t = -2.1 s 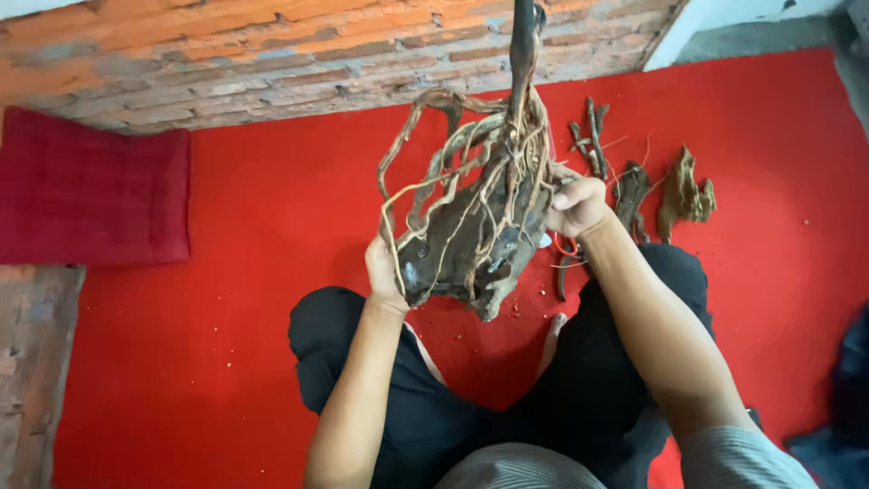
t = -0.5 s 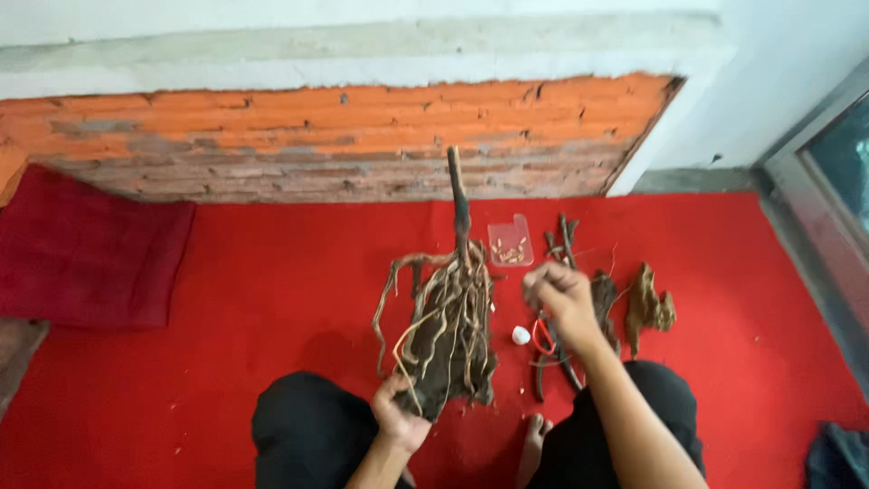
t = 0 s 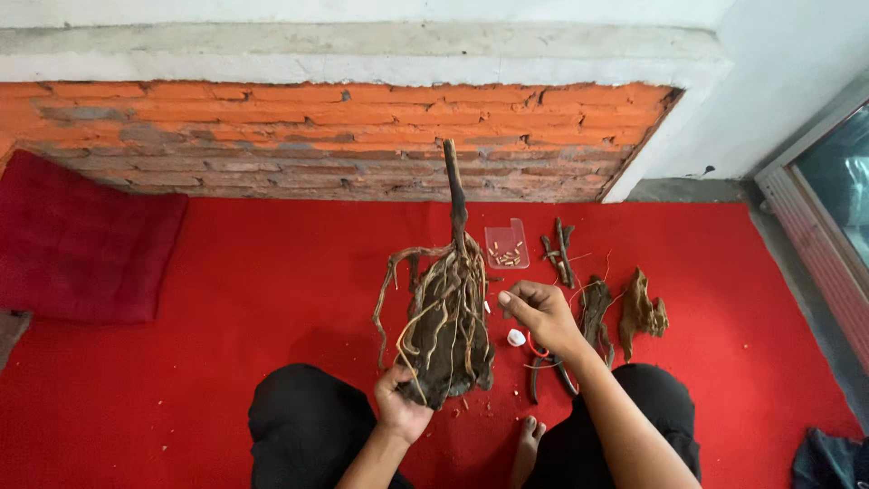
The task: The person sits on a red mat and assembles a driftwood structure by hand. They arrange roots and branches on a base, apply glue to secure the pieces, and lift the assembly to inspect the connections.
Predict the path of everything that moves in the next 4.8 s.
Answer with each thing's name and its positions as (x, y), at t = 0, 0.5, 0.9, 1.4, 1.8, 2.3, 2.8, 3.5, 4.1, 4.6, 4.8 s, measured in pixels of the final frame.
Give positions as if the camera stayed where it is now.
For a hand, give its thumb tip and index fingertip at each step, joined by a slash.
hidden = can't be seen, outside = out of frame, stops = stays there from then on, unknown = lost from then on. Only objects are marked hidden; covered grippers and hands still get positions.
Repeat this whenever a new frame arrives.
driftwood assembly with roots: (445, 312) (439, 313) (436, 314) (431, 313) (431, 322) (436, 317) (435, 313) (437, 319) (448, 240) (453, 268) (456, 265)
left hand: (411, 370)/(424, 349) (405, 377)/(420, 349) (403, 378)/(413, 341) (397, 377)/(411, 346) (396, 379)/(404, 350) (401, 380)/(412, 349) (402, 379)/(415, 341) (403, 380)/(415, 343) (406, 296)/(415, 266) (410, 328)/(425, 316) (417, 329)/(432, 303)
right hand: (502, 295)/(508, 314) (478, 320)/(484, 326) (474, 329)/(484, 324) (473, 327)/(476, 318) (469, 325)/(471, 320) (472, 325)/(473, 320) (473, 319)/(475, 321) (474, 327)/(472, 317) (491, 254)/(492, 247) (495, 270)/(495, 270) (499, 269)/(499, 268)

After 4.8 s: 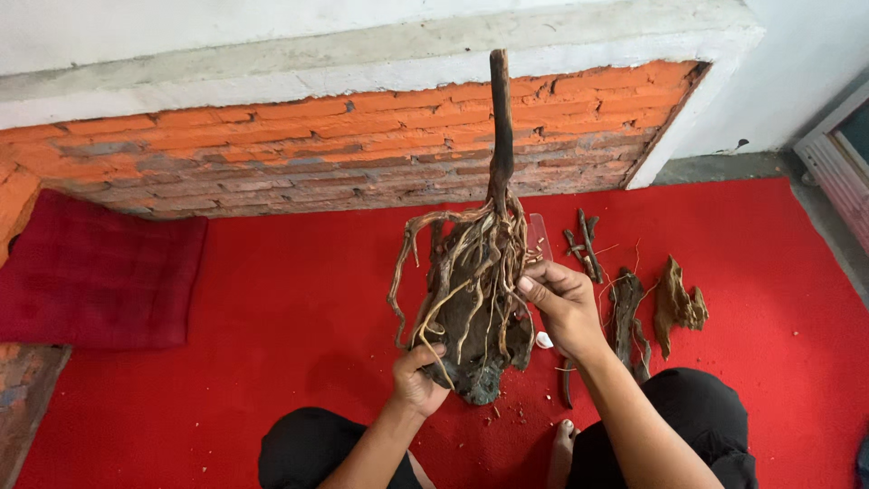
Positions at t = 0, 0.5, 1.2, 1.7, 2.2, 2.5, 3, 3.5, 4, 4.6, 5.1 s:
driftwood assembly with roots: (475, 278) (472, 282) (489, 297) (501, 302) (510, 305) (510, 303) (506, 304) (499, 302) (495, 307) stops
left hand: (439, 349)/(453, 320) (433, 352)/(448, 332) (442, 361)/(461, 335) (453, 364)/(469, 353) (455, 363)/(477, 344) (453, 368)/(462, 360) (458, 367)/(460, 369) (439, 348)/(453, 326) (430, 326)/(453, 306) (396, 319)/(416, 304) (386, 313)/(409, 300)
right hand: (521, 284)/(521, 283) (515, 284)/(515, 288) (563, 254)/(566, 239) (563, 253)/(563, 248) (566, 255)/(566, 246) (566, 254)/(564, 250) (562, 249)/(561, 249) (549, 259)/(552, 256) (540, 269)/(545, 257) stops

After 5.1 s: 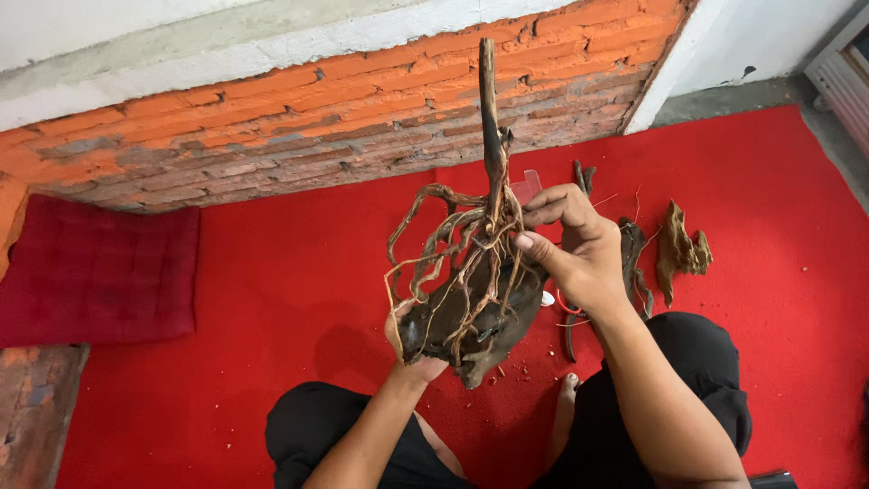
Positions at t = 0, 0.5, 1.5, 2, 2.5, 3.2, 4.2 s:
driftwood assembly with roots: (478, 276) (478, 274) (459, 271) (451, 258) (451, 256) (435, 230) (473, 249)
left hand: (378, 288)/(401, 273) (372, 289)/(397, 275) (360, 287)/(388, 274) (348, 294)/(379, 281) (351, 272)/(392, 257) (336, 265)/(385, 249) (410, 300)/(425, 274)
right hand: (515, 237)/(523, 220) (517, 233)/(527, 218) (560, 212)/(536, 187) (508, 246)/(495, 213) (510, 266)/(496, 222) (495, 251)/(488, 211) (518, 238)/(510, 221)

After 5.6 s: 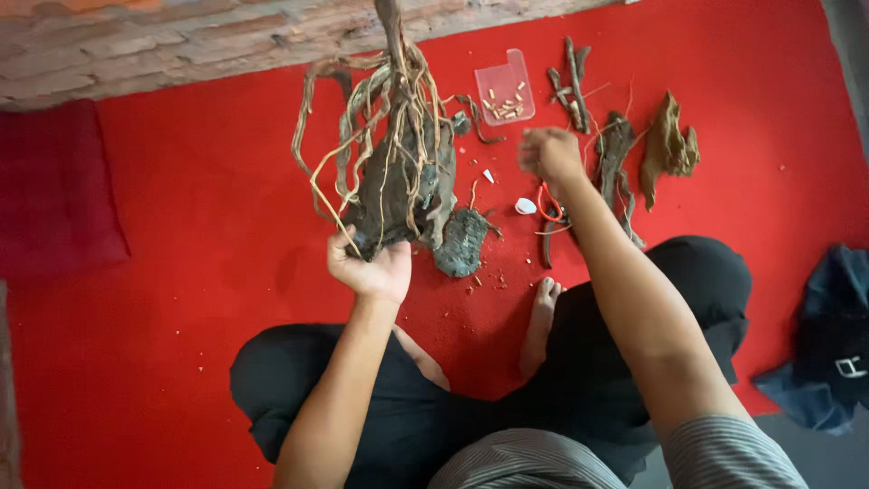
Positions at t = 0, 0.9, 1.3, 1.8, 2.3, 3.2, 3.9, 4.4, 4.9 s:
driftwood assembly with roots: (396, 163) (376, 182) (377, 190) (384, 207) (393, 184) (451, 160) (445, 158) (442, 160) (436, 156)
bent dark root piece: (477, 121) (477, 121) (477, 121) (472, 107) (465, 128) (527, 53) (499, 80) (503, 77) (496, 83)
short curved twig: hidden (455, 121) (438, 135) (438, 135) (438, 135) hidden hidden hidden hidden
left hand: (352, 227)/(354, 205) (324, 244)/(338, 207) (327, 251)/(339, 219) (331, 264)/(344, 241) (342, 245)/(350, 218) (394, 230)/(396, 197) (391, 230)/(388, 199) (388, 229)/(384, 200) (385, 229)/(379, 204)
right hand: (525, 132)/(527, 134) (469, 164)/(462, 136) (456, 140)/(464, 142) (485, 118)/(486, 112) (455, 136)/(470, 133) (549, 59)/(555, 37) (512, 91)/(523, 76) (509, 91)/(518, 81) (505, 92)/(511, 77)

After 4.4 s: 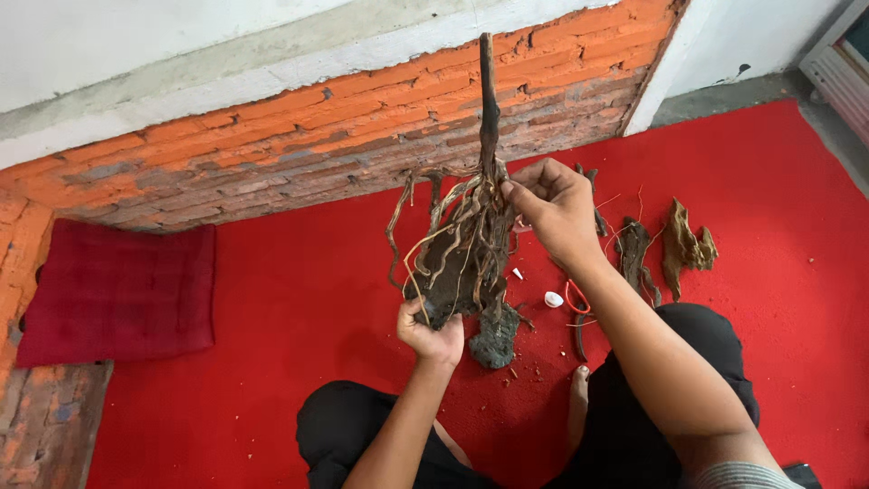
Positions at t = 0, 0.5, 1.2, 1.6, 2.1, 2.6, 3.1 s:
bent dark root piece: (505, 183) (501, 188) (504, 182) (504, 178) (510, 178) (508, 179) (520, 170)
right hand: (505, 190)/(512, 183) (504, 191)/(508, 182) (505, 187)/(512, 175) (506, 185)/(512, 171) (512, 184)/(519, 173) (510, 186)/(516, 165) (519, 178)/(534, 158)

